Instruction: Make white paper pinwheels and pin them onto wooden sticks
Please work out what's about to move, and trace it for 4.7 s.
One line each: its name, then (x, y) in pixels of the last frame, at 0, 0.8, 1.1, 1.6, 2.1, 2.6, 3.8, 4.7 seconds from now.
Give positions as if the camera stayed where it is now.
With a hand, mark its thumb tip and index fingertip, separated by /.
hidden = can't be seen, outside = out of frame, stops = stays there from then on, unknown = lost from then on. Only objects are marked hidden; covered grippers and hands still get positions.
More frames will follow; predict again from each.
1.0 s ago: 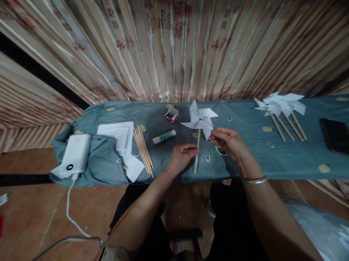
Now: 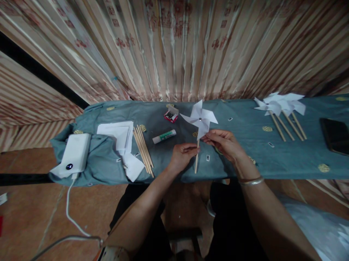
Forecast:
right hand: (206, 135)/(205, 136) (213, 133)/(211, 137) (225, 123)/(225, 126) (220, 126)/(222, 130) (217, 129)/(220, 132) (213, 131)/(216, 133) (206, 134)/(209, 139) (200, 139)/(204, 144)

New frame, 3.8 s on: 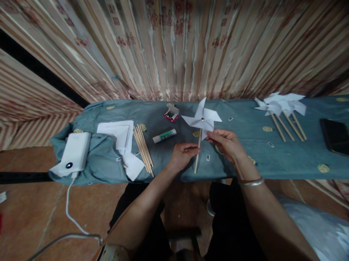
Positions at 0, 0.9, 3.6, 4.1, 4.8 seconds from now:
white paper pinwheel on a wooden stick: (202, 124) (204, 124) hidden (259, 107) (253, 110)
left hand: (205, 151)/(201, 148) (209, 150)/(204, 148) (201, 161)/(203, 166) (201, 161)/(203, 166) (202, 169)/(204, 172)
right hand: (206, 134)/(209, 139) (201, 138)/(204, 143) unknown

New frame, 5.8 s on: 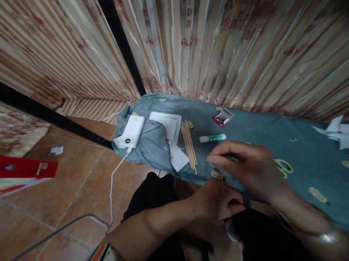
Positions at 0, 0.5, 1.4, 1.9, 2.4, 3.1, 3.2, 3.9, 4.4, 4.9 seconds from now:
square sheet of white paper: hidden (172, 129) (172, 129) (193, 127) (243, 156) (232, 160) stops
left hand: (242, 207)/(240, 208) (244, 215)/(239, 212) (242, 213)/(239, 210) (240, 204)/(238, 205) (229, 174)/(232, 159) (223, 165)/(224, 165) (222, 164)/(224, 162) (230, 184)/(236, 170) (229, 187)/(233, 169) (229, 187)/(233, 169)
right hand: (222, 190)/(213, 186) (173, 138)/(170, 139) (173, 137)/(171, 138) (204, 127)/(205, 129) (249, 177)/(241, 171) (242, 160)/(239, 159) (241, 158)/(239, 159) (238, 155)/(236, 157) (237, 156)/(235, 157) (240, 163)/(243, 153)

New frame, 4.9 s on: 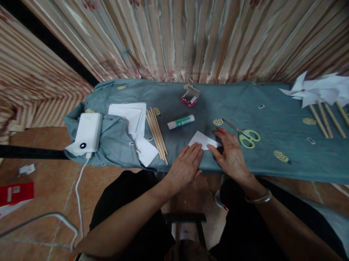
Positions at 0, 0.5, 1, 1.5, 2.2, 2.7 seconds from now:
square sheet of white paper: (201, 142) (201, 144) (201, 143) (205, 149) (221, 149) (215, 154)
left hand: (202, 171)/(204, 152) (188, 171)/(191, 160) (190, 166)/(190, 161) (192, 154)/(197, 140) (212, 158)/(215, 157) (203, 160)/(204, 158)
right hand: (209, 145)/(212, 133) (224, 146)/(220, 137) (213, 146)/(213, 140) (217, 148)/(217, 142) (223, 143)/(220, 141) (231, 162)/(219, 152)

